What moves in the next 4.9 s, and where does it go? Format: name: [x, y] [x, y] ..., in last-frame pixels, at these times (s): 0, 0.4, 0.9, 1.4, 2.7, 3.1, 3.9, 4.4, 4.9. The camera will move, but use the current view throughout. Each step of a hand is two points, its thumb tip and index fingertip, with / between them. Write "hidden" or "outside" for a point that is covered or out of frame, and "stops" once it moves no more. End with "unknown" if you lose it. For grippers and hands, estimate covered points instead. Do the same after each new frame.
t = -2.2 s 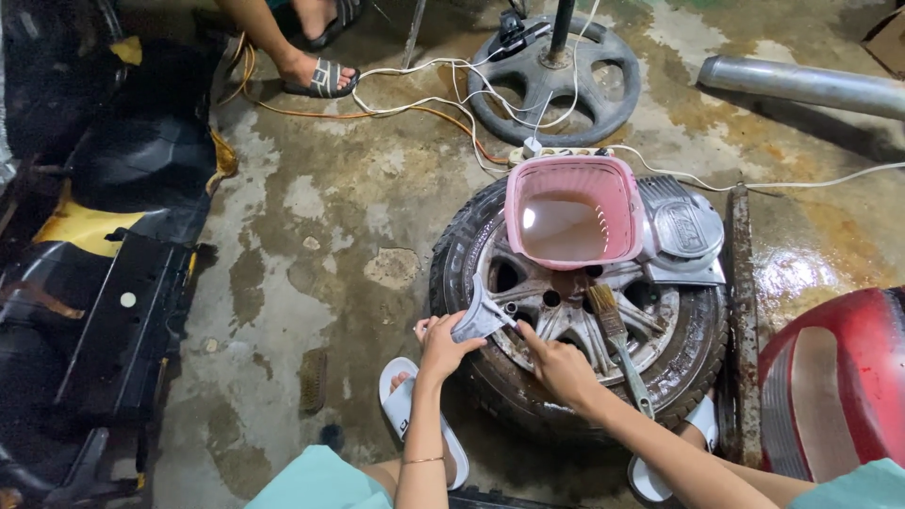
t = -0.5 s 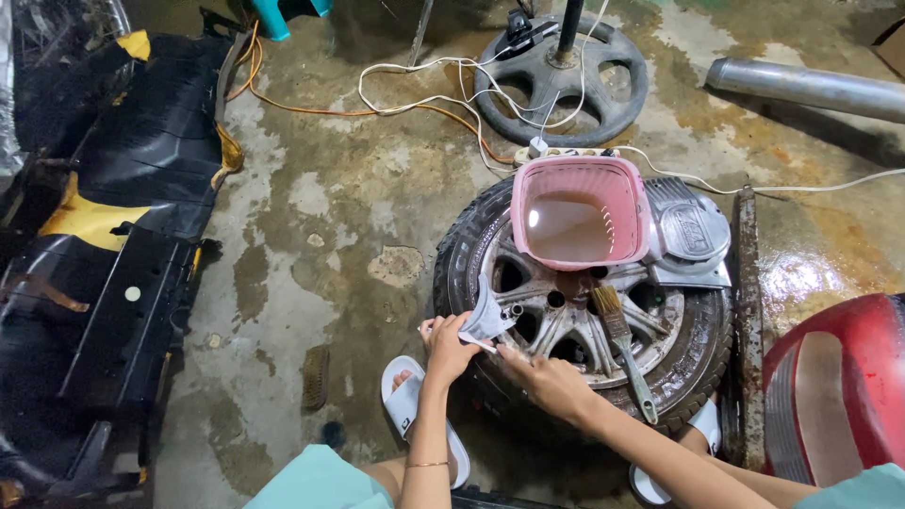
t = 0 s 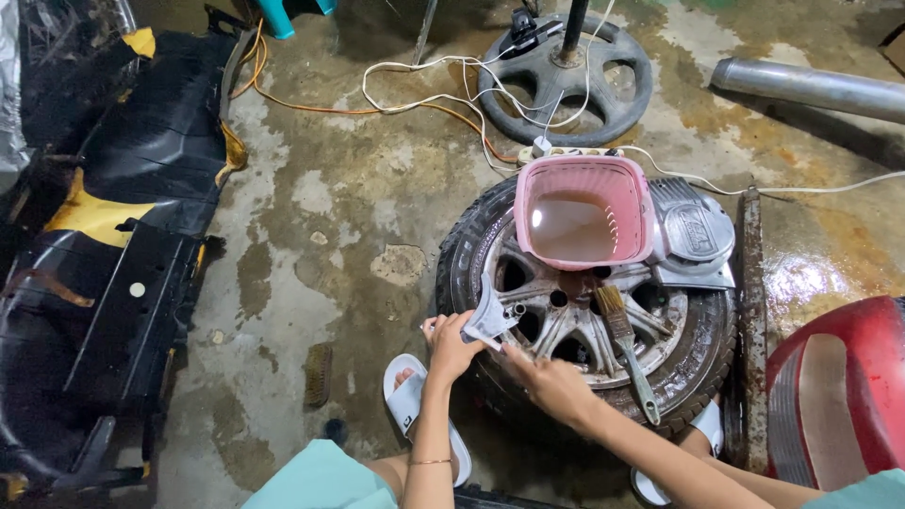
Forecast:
purple and white toothbrush: [498, 346] [516, 326] [509, 338] [498, 346] [502, 339] [514, 305] [506, 297] [509, 323] [513, 329]
right hand: [526, 377]/[504, 346] [527, 352]/[515, 325] [529, 362]/[512, 331] [523, 371]/[505, 342] [524, 369]/[506, 335] [536, 332]/[520, 305] [538, 324]/[515, 290] [513, 353]/[511, 320] [521, 358]/[517, 328]

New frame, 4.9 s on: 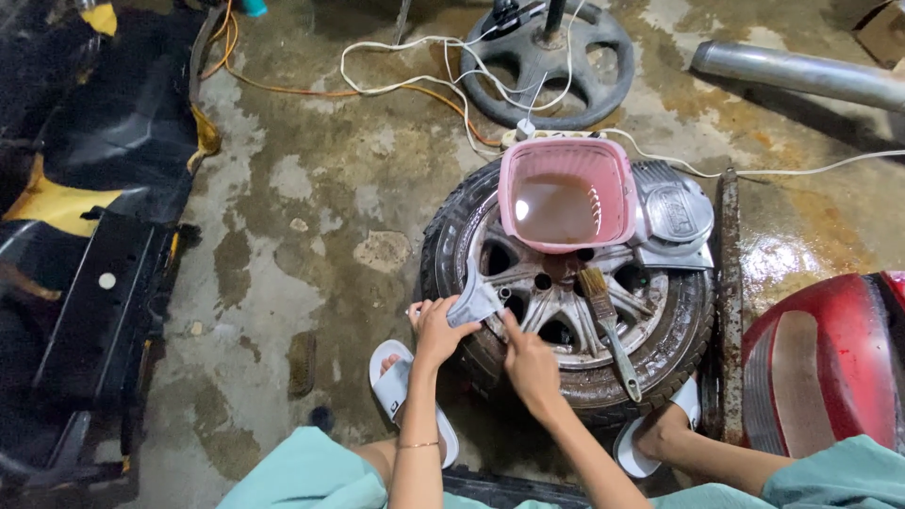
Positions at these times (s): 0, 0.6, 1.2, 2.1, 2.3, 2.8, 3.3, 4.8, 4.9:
purple and white toothbrush: [502, 312] [499, 325] [498, 326] [500, 331] [497, 338] [489, 339] [490, 330] [499, 322] [505, 321]
left hand: [481, 323]/[461, 298] [481, 320]/[462, 297] [478, 319]/[459, 293] [476, 315]/[458, 300] [462, 306]/[464, 318] [446, 295]/[422, 275] [443, 287]/[420, 278] [432, 277]/[403, 269] [432, 276]/[405, 268]
right hand: [509, 341]/[506, 311] [510, 354]/[504, 324] [513, 353]/[502, 320] [514, 351]/[503, 321] [506, 355]/[498, 328] [495, 364]/[490, 333] [501, 360]/[495, 328] [513, 354]/[508, 320] [516, 353]/[514, 318]

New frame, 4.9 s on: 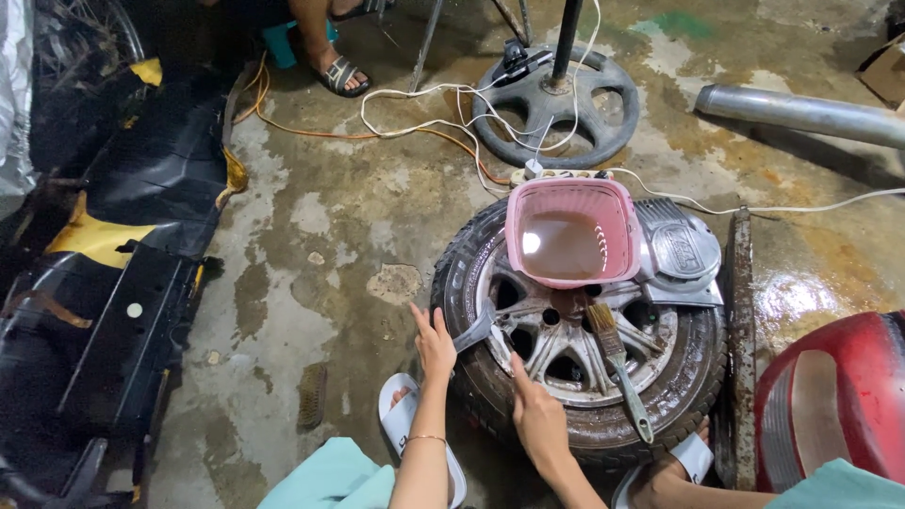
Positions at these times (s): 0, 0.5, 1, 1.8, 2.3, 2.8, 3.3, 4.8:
silver metal bracket: [477, 329] [478, 330] [477, 331] [476, 334] [475, 333] [483, 337] [480, 306] [474, 349]
purple and white toothbrush: [508, 359] [478, 368] [474, 372] [506, 356] [508, 354] [522, 354] [580, 323] [483, 375]
left hand: [436, 311]/[409, 303] [434, 315]/[411, 305] [432, 317]/[412, 306] [432, 317]/[414, 306] [433, 316]/[438, 310] [491, 356]/[475, 335] [466, 316]/[469, 312] [435, 327]/[414, 318]
right hand: [520, 392]/[517, 355] [493, 404]/[485, 369] [492, 406]/[483, 372] [511, 392]/[513, 356] [516, 392]/[515, 355] [530, 383]/[530, 354] [566, 348]/[570, 321] [498, 407]/[490, 377]

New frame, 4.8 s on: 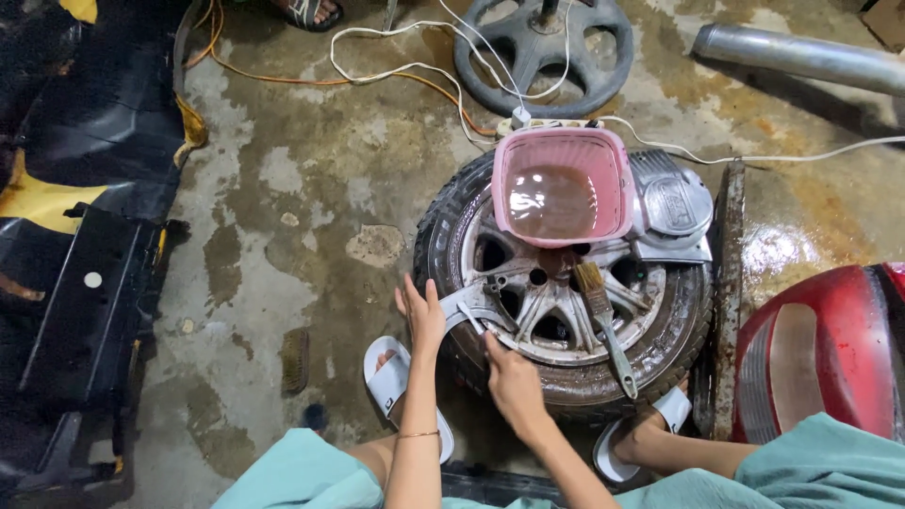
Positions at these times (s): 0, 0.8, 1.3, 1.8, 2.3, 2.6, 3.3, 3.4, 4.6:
purple and white toothbrush: [479, 329] [495, 314] [489, 314] [462, 334] [480, 311] [478, 309] [468, 332] [490, 305] [483, 319]
right hand: [495, 361]/[486, 331] [506, 345]/[498, 320] [496, 333]/[491, 308] [481, 358]/[463, 335] [491, 340]/[479, 313] [489, 339]/[475, 313] [493, 356]/[475, 335] [500, 336]/[485, 313] [520, 346]/[486, 313]

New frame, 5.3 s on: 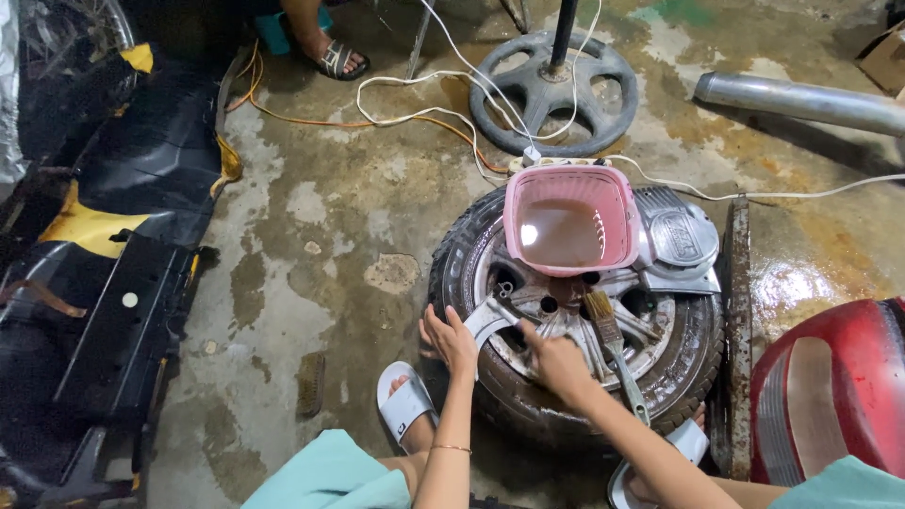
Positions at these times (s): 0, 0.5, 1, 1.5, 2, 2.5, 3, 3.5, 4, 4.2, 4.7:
purple and white toothbrush: [518, 324] [495, 358] [518, 332] [504, 345] [512, 335] [500, 349] [511, 336] [505, 344] [507, 338] [508, 332] [510, 322]
left hand: [447, 309]/[430, 306] [447, 310]/[432, 306] [448, 312]/[432, 307] [449, 313]/[434, 308] [449, 313]/[433, 308] [448, 314]/[433, 310] [447, 313]/[432, 309] [446, 314]/[432, 309] [447, 314]/[432, 310] [447, 313]/[432, 310] [468, 318]/[428, 315]
right hand: [532, 353]/[520, 326] [520, 388]/[499, 360] [534, 353]/[522, 325] [535, 372]/[508, 344] [524, 366]/[507, 338] [520, 377]/[500, 350] [532, 367]/[513, 337] [537, 371]/[506, 341] [527, 371]/[509, 340] [529, 365]/[512, 334] [524, 347]/[516, 324]

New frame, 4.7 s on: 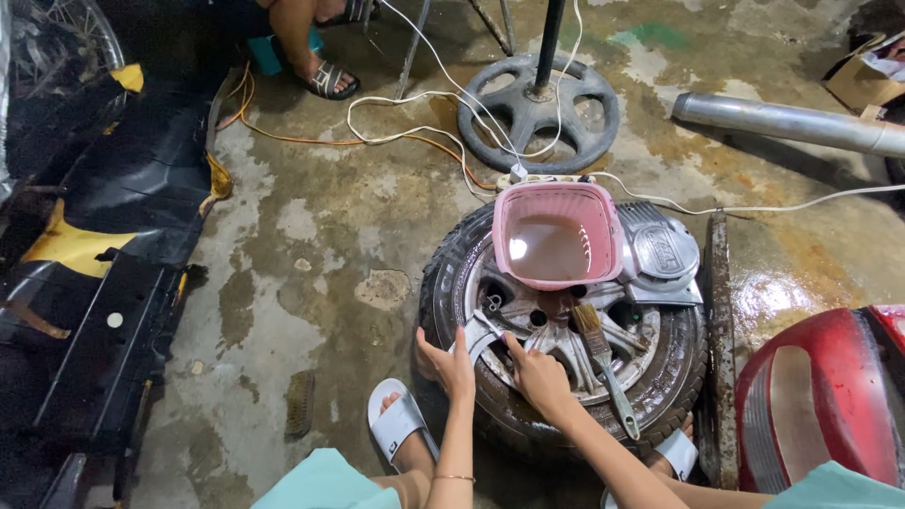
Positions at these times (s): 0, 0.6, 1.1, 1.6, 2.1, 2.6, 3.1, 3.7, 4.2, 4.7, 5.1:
silver metal bracket: [479, 336] [482, 336] [492, 360] [492, 359] [491, 355] stops
purple and white toothbrush: [501, 334] [509, 365] [527, 385] [518, 388] [485, 397] [511, 380] [493, 390] [509, 374] [485, 392] [492, 380] [488, 385]
left hand: [458, 330]/[419, 329] [453, 357]/[435, 323] [457, 357]/[444, 327] [456, 361]/[448, 327] [451, 349]/[439, 327] [452, 350]/[432, 327] [453, 349]/[436, 324] [452, 350]/[435, 324] [454, 363]/[438, 323] stops
right hand: [514, 358]/[507, 336] [517, 377]/[522, 379] [530, 401]/[533, 394] [516, 403]/[516, 392] [493, 421]/[489, 407] [514, 399]/[508, 384] [503, 415]/[500, 395] [517, 403]/[514, 379] [488, 409]/[491, 401] [498, 400]/[499, 387] [494, 405]/[494, 393]

